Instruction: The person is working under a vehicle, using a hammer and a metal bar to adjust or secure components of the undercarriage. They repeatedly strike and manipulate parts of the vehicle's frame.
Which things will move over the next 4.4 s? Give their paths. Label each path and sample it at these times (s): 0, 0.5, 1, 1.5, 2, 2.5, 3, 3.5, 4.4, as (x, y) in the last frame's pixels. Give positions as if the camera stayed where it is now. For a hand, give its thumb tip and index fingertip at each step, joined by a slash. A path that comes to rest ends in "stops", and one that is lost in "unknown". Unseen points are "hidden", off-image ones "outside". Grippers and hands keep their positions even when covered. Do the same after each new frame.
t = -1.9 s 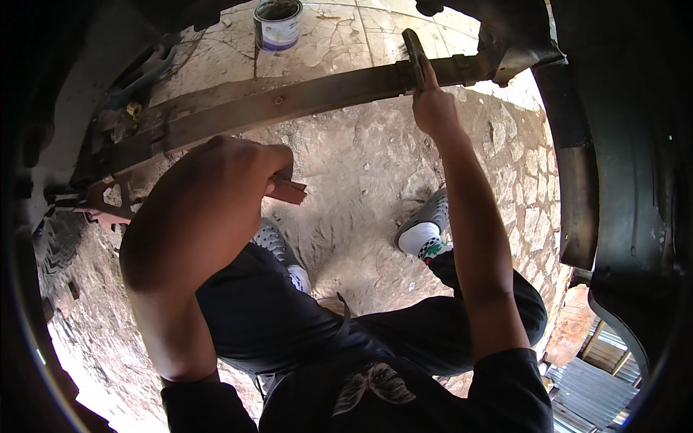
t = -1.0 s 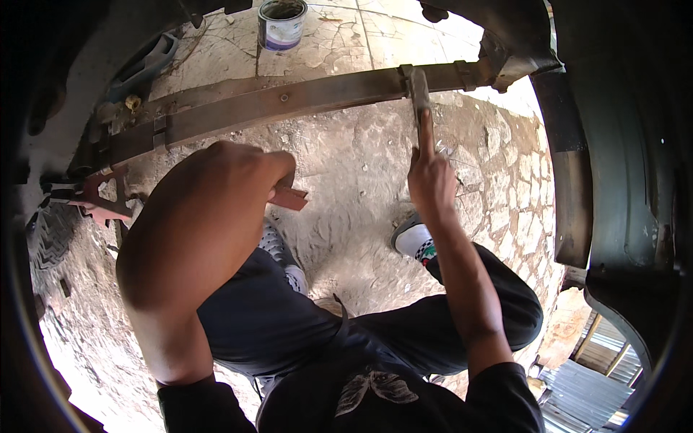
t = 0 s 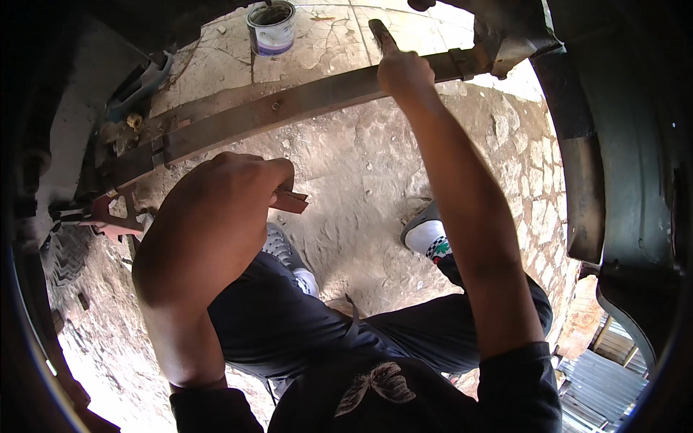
wooden-handled wire brush: (387, 45) (400, 71) (391, 98) (344, 115) (460, 81) (477, 87) (470, 82) (478, 70) (471, 63)
reddish-brown folded sandpaper: (289, 201) (277, 219) (237, 230) (276, 215) (289, 215) (288, 223) (284, 227) (302, 226) (308, 232)
left hand: (254, 198)/(271, 195) (248, 210)/(258, 210) (216, 223)/(223, 221) (239, 212)/(256, 210) (256, 209)/(269, 212) (257, 218)/(276, 218) (249, 224)/(274, 219) (269, 220)/(288, 221) (279, 226)/(291, 229)
right hand: (390, 63)/(388, 35) (400, 98)/(412, 62) (388, 130)/(403, 88) (344, 153)/(362, 110) (457, 107)/(464, 83) (477, 112)/(483, 85) (475, 113)/(479, 85) (482, 104)/(486, 78) (480, 95)/(483, 70)

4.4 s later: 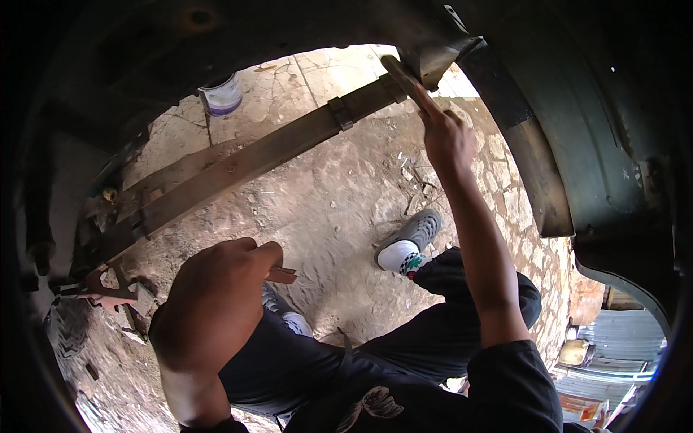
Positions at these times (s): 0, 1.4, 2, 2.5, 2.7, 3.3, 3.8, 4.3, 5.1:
wooden-handled wire brush: (410, 87) (352, 226) (357, 230) stops
reddish-brown folded sandpaper: (281, 275) (361, 223) (336, 175) (420, 105) (419, 98) stops
left hand: (256, 274)/(267, 275) (345, 216)/(345, 216) (341, 184)/(336, 174) (343, 206)/(336, 189) (340, 214)/(337, 195) (341, 226)/(340, 207) (332, 225)/(338, 210) (332, 224)/(337, 215) (327, 231)/(336, 217)
right hand: (425, 114)/(423, 90) (348, 248)/(352, 230) (359, 175)/(338, 162) (426, 105)/(421, 109) (413, 94)/(417, 101) (404, 89)/(411, 99) (400, 81)/(402, 95) (404, 82)/(408, 98) (402, 79)/(409, 96)

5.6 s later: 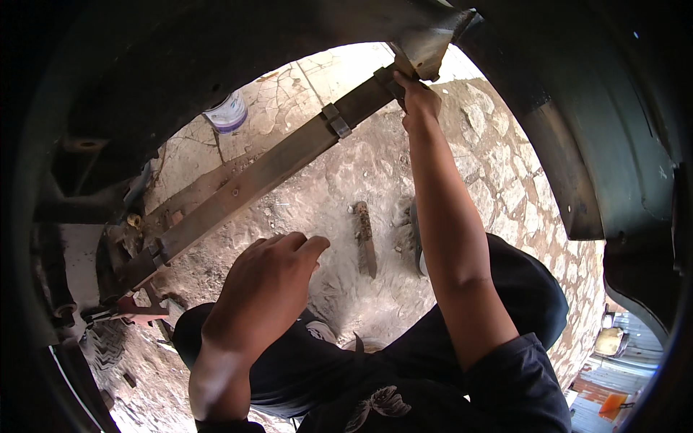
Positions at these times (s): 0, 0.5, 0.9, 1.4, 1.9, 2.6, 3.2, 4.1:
reddish-brown folded sandpaper: (409, 78) (405, 76) (414, 81) (406, 78) (407, 77) (395, 65) (417, 90) (419, 89)
left hand: (306, 266)/(317, 246) (299, 275)/(309, 254) (299, 273)/(309, 252) (281, 275)/(287, 253) (290, 275)/(296, 251) (291, 273)/(292, 252) (291, 266)/(296, 248) (294, 269)/(300, 247)
right hand: (391, 68)/(403, 84) (390, 65)/(401, 81) (395, 71)/(405, 81) (391, 68)/(407, 87) (392, 72)/(405, 82) (384, 67)/(404, 82) (399, 83)/(406, 84) (405, 81)/(406, 79)

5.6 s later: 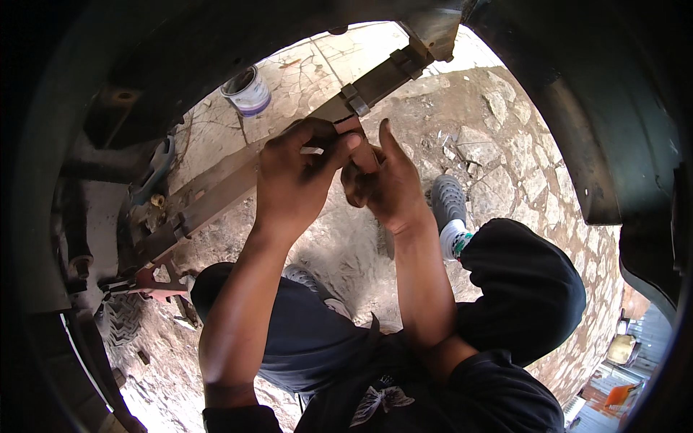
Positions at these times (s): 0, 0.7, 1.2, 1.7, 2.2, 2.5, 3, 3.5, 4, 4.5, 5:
reddish-brown folded sandpaper: (357, 144) (355, 152) (348, 140) (358, 138) (415, 73) (406, 73) (412, 72) (409, 67) (401, 57) (405, 70) (446, 79)
left hand: (355, 140)/(344, 140) (345, 142)/(343, 148) (334, 130)/(337, 128) (342, 146)/(339, 144) (349, 157)/(349, 159) (356, 165)/(356, 165) (344, 178)/(346, 174) (367, 171)/(369, 169) (370, 176)/(371, 173) (376, 191)/(376, 190) (397, 181)/(396, 181)
right hand: (380, 123)/(340, 151) (358, 173)/(357, 157) (357, 153)/(345, 148) (373, 145)/(364, 145) (414, 79)/(419, 75) (408, 76)/(415, 74) (410, 71)/(420, 82) (408, 68)/(420, 83) (400, 61)/(415, 79) (404, 76)/(419, 88) (453, 83)/(451, 81)

